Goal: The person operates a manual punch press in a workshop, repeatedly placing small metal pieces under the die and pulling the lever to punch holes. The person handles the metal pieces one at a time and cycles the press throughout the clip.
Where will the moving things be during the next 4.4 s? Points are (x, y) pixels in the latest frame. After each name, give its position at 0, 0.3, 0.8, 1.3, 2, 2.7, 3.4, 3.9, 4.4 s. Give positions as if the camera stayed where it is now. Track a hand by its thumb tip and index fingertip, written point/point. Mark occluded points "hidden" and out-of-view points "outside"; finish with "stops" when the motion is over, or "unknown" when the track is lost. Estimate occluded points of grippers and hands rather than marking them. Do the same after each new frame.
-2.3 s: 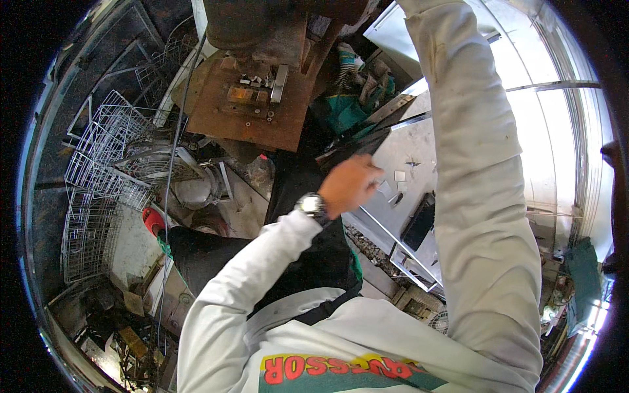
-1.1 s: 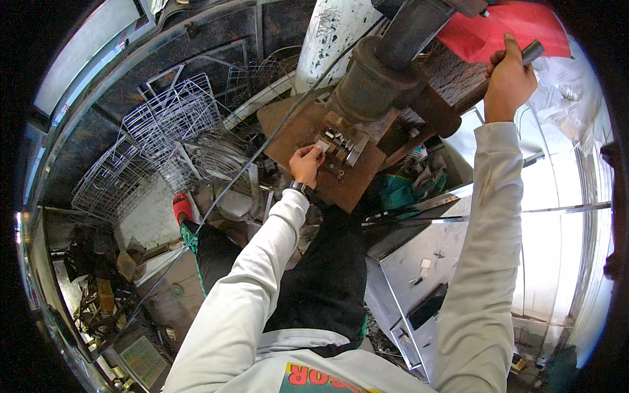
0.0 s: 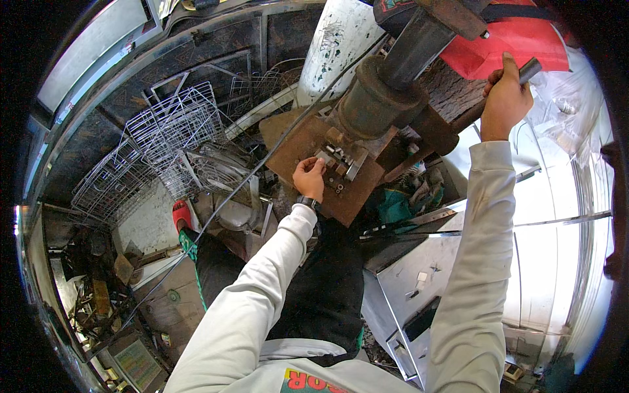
steel press lever bar: (470, 116) (469, 117) (469, 114) (467, 112) (468, 115) (467, 115) (425, 168) (476, 131) (484, 113)
small square metal piece: (323, 156) (323, 156) (322, 156) (332, 152) (334, 151) (334, 151) (336, 156) stops
left hand: (320, 158)/(316, 158) (319, 156)/(315, 159) (320, 159)/(314, 153) (318, 161)/(328, 154) (319, 163)/(327, 155) (316, 165)/(329, 150) (259, 260)/(258, 253) (243, 254)/(241, 248) (243, 253)/(240, 248)
right hand: (508, 53)/(500, 69) (507, 53)/(499, 69) (507, 55)/(500, 71) (503, 53)/(499, 70) (505, 54)/(500, 70) (505, 53)/(500, 70) (428, 178)/(422, 181) (430, 255)/(440, 248) (545, 64)/(525, 88)

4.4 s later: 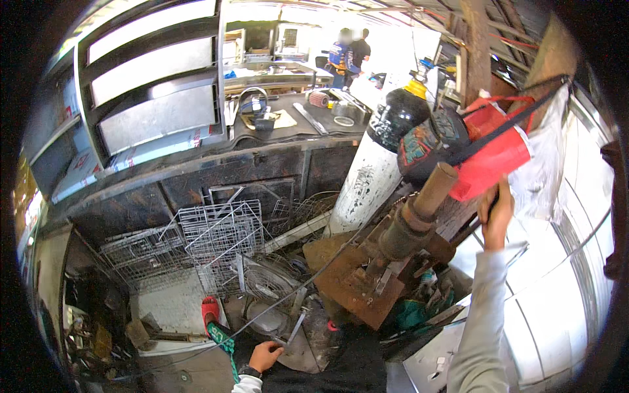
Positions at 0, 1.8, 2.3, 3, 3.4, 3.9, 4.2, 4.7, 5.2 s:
steel press lever bar: (470, 228) (465, 230) (457, 235) (457, 232) stops
left hand: (284, 348)/(280, 345) (339, 325)/(341, 317) (354, 272)/(357, 270) (362, 281)/(356, 281) (362, 282)/(357, 282) (364, 281)/(357, 282) (363, 282)/(356, 283) (362, 286)/(369, 280) (366, 286)/(366, 278)
right hand: (507, 176)/(495, 200) (494, 174)/(495, 175) (487, 173)/(495, 168) (484, 172)/(494, 167) stops

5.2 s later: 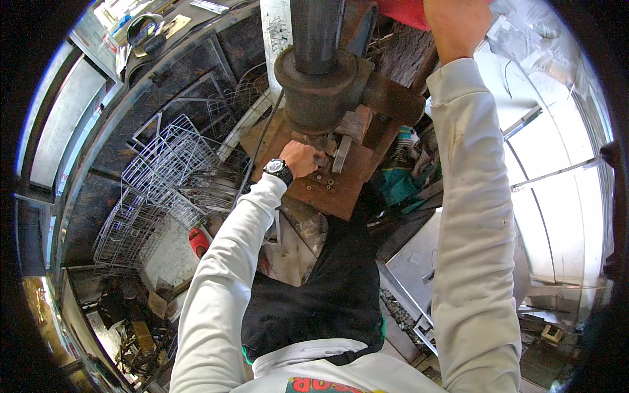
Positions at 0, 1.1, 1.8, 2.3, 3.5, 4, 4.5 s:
steel press lever bar: (425, 71) (428, 69) (428, 69) (427, 74) (451, 36) (439, 53) (439, 53)
left hand: (321, 167)/(320, 156) (318, 165)/(327, 156) (319, 168)/(321, 152) (323, 162)/(322, 157) (303, 258)/(304, 247) (251, 296)/(255, 268) (217, 346)/(204, 234)
right hand: outside outside outside outside (500, 12)/outside (428, 321)/(325, 212) (253, 311)/(233, 228)

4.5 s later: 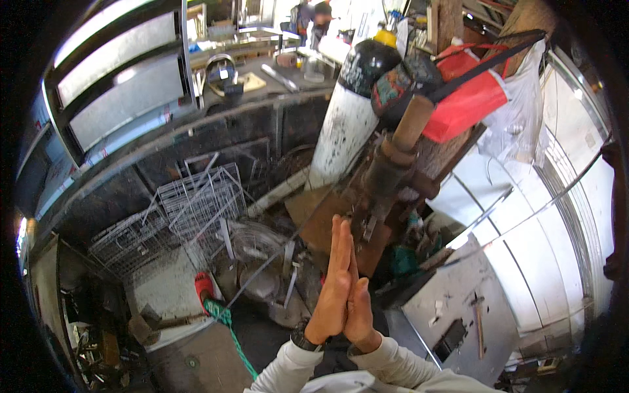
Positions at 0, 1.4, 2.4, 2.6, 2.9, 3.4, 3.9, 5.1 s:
steel press lever bar: (458, 157) hidden (454, 165) (454, 159) (451, 169) (453, 162) (430, 180) hidden
small square metal piece: (358, 228) (358, 228) (358, 228) (358, 228) (358, 228) (358, 228) (358, 228) (386, 274)
left hand: (359, 283)/(345, 222) (312, 321)/(310, 319) (325, 307)/(319, 304) (321, 316)/(314, 309) (313, 323)/(307, 316) (322, 322)/(315, 315) (335, 281)/(331, 271) (382, 278)/(381, 275)
right hand: (376, 266)/(352, 229) (482, 107)/(472, 117) (488, 119)/(481, 139) (480, 102)/(478, 117) (486, 125)/(480, 145) (478, 108)/(471, 108) (392, 241)/(389, 235) unknown

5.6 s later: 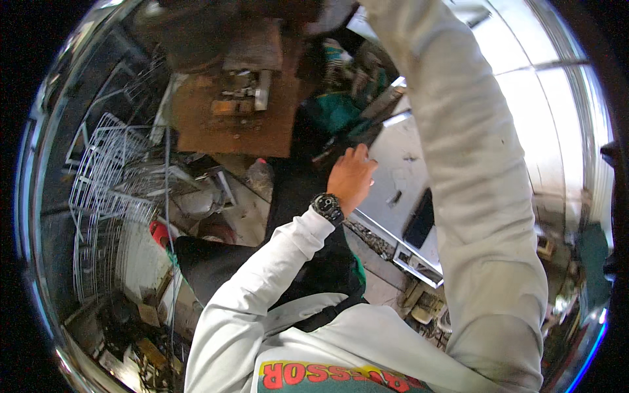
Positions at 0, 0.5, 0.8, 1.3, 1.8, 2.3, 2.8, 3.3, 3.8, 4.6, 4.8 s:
small square metal piece: hidden (235, 125) (209, 111) (210, 112) (204, 114) (197, 118) hidden hidden hidden hidden hidden
left hand: (373, 181)/(375, 165) (252, 125)/(250, 121) (226, 107)/(223, 110) (227, 105)/(226, 110) (225, 109)/(228, 114) (191, 219)/(210, 215) (186, 226)/(198, 222) (188, 226)/(199, 223) (203, 219)/(210, 222) (203, 222)/(208, 223) (203, 225)/(207, 225)

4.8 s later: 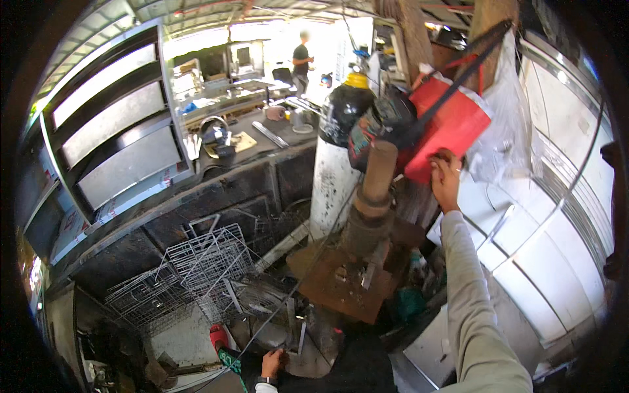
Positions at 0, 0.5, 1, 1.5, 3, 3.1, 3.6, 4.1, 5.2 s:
left hand: (281, 349)/(283, 352) (279, 347)/(281, 350) (289, 352)/(290, 355) (290, 344)/(292, 348) (336, 283)/(342, 274) (343, 285)/(341, 274) (345, 284)/(344, 284) (351, 281)/(349, 284) (348, 282)/(348, 273)
right hand: (434, 166)/(431, 159) (430, 171)/(435, 166) (432, 185)/(442, 159) (410, 237)/(408, 235) (437, 153)/(432, 170) (439, 154)/(435, 171) (439, 143)/(437, 153) stops

